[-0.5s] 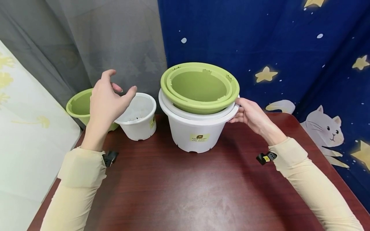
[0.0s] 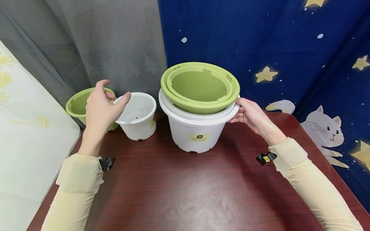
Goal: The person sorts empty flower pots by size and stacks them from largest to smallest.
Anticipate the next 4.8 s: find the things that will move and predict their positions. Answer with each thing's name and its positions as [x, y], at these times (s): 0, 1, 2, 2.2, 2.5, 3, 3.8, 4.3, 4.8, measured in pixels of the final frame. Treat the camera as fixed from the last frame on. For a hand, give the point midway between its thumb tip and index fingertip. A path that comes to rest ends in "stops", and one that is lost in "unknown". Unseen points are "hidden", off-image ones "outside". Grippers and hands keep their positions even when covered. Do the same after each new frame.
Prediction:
small white flower pot: [135, 117] [135, 117] [135, 117] [135, 117] [136, 117] [135, 117] [134, 114] [133, 111] [131, 105]
left hand: [113, 85] [105, 104] [107, 114] [109, 115] [108, 114] [109, 115] [105, 111] [100, 108] [95, 100]

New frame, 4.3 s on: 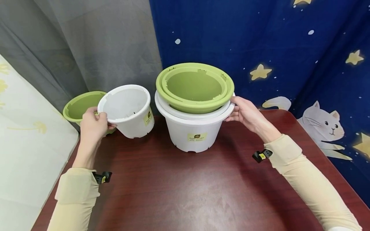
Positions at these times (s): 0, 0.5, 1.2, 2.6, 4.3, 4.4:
small white flower pot: [127, 112] [124, 105] [117, 93] [112, 69] [129, 39] [131, 38]
left hand: [97, 111] [92, 104] [82, 92] [69, 68] [84, 34] [86, 32]

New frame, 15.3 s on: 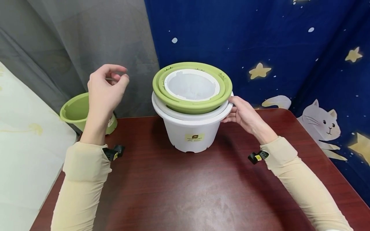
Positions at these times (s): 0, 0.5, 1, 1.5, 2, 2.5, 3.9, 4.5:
left hand: [121, 72] [104, 77] [88, 81] [81, 89] [73, 94] [69, 96] [64, 112] [67, 117]

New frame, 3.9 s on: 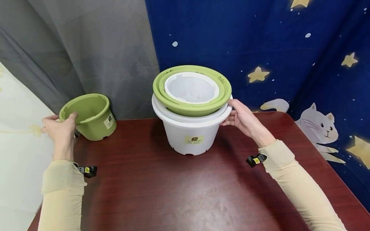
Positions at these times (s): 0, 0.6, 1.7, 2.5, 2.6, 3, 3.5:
small green flower pot: [89, 117] [89, 117] [90, 118] [88, 111] [88, 109] [86, 102] [85, 98]
left hand: [63, 114] [67, 119] [67, 119] [59, 113] [58, 112] [52, 107] [49, 104]

